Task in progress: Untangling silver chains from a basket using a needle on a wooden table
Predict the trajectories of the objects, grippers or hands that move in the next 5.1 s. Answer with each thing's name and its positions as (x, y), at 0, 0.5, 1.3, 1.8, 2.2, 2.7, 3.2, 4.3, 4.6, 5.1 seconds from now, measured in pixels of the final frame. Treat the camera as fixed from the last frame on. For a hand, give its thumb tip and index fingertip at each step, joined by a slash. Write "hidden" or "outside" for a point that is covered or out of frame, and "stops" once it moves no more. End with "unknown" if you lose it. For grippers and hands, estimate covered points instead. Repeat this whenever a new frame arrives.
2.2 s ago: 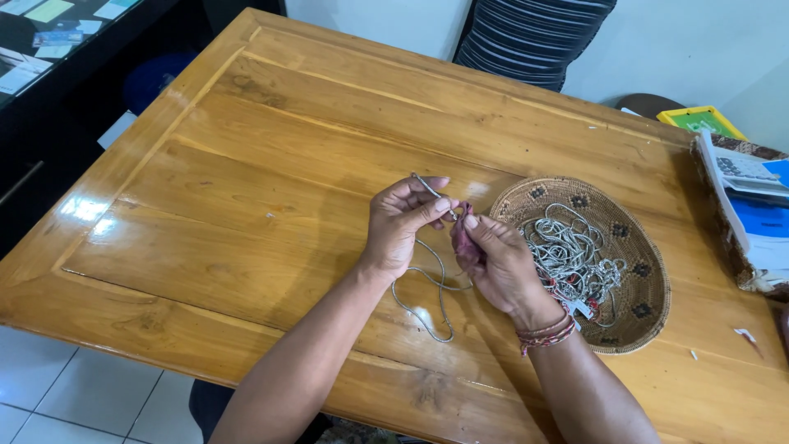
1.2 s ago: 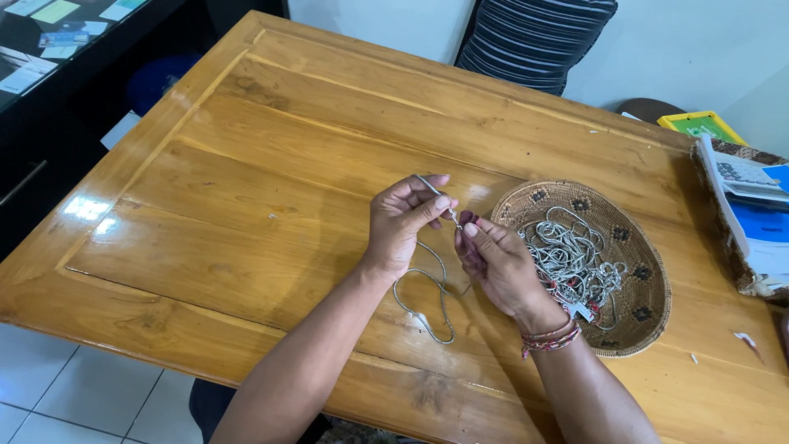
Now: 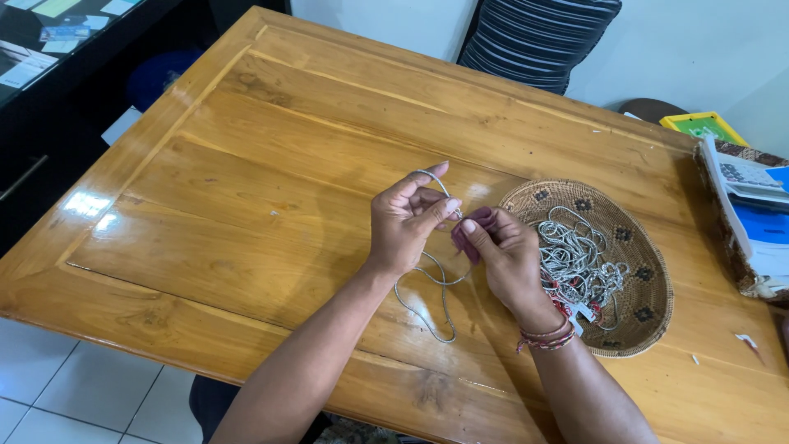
small maroon cloth: (470, 234) (475, 230) (472, 238) (468, 243) (490, 233) (463, 239) stops
left hand: (458, 203)/(447, 168) (459, 204)/(453, 174) (448, 194)/(450, 189) (438, 188)/(441, 187) (435, 188)/(439, 189) (453, 205)/(456, 204) (462, 211)/(469, 209) (464, 210)/(470, 211) (462, 206)/(471, 208) (464, 211)/(471, 220)
right hand: (463, 223)/(463, 227) (465, 221)/(470, 237) (466, 219)/(463, 240) (462, 221)/(457, 242) (493, 216)/(479, 208) (462, 225)/(470, 217) (467, 216)/(459, 230) (474, 216)/(468, 240) (466, 222)/(461, 241) (467, 222)/(470, 240)

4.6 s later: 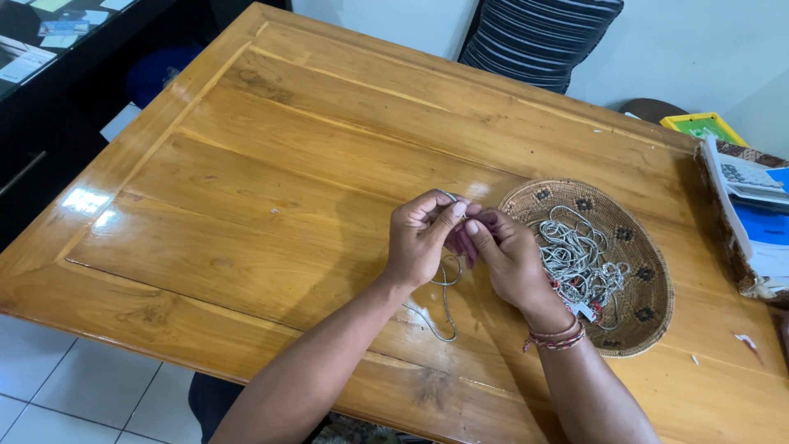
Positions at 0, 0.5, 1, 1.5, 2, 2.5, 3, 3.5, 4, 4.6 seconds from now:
right hand: (468, 222)/(463, 241) (469, 222)/(472, 239) (477, 221)/(472, 233) (473, 221)/(467, 241) (467, 221)/(463, 248) (471, 226)/(468, 245) (462, 233)/(461, 246) (469, 224)/(461, 247) (456, 236)/(459, 252) (471, 225)/(470, 252)

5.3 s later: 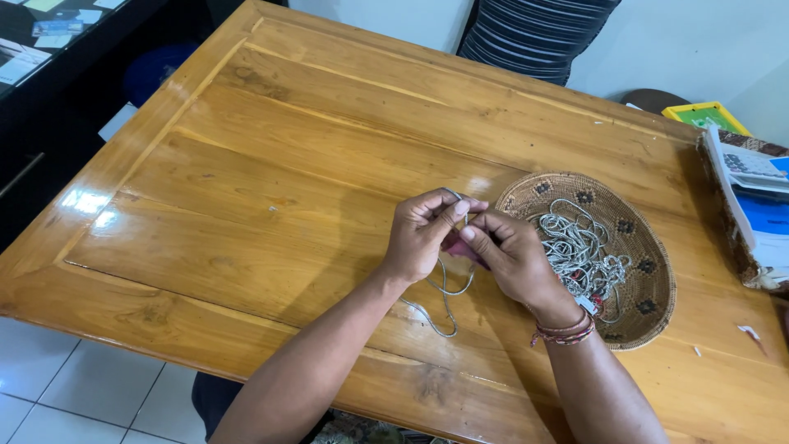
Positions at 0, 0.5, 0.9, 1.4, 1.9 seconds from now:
silver snake chain: (444, 270) (447, 274) (456, 272) (455, 278) (453, 284)
small maroon cloth: (464, 248) (484, 222) (500, 212) stops
left hand: (466, 201)/(475, 206) (462, 205)/(477, 231) (479, 225)/(484, 223) (473, 221)/(478, 214) (485, 232)/(488, 238)
right hand: (458, 230)/(461, 251) (490, 193)/(481, 216) (506, 194)/(494, 205) (506, 191)/(494, 207) (501, 195)/(486, 202)

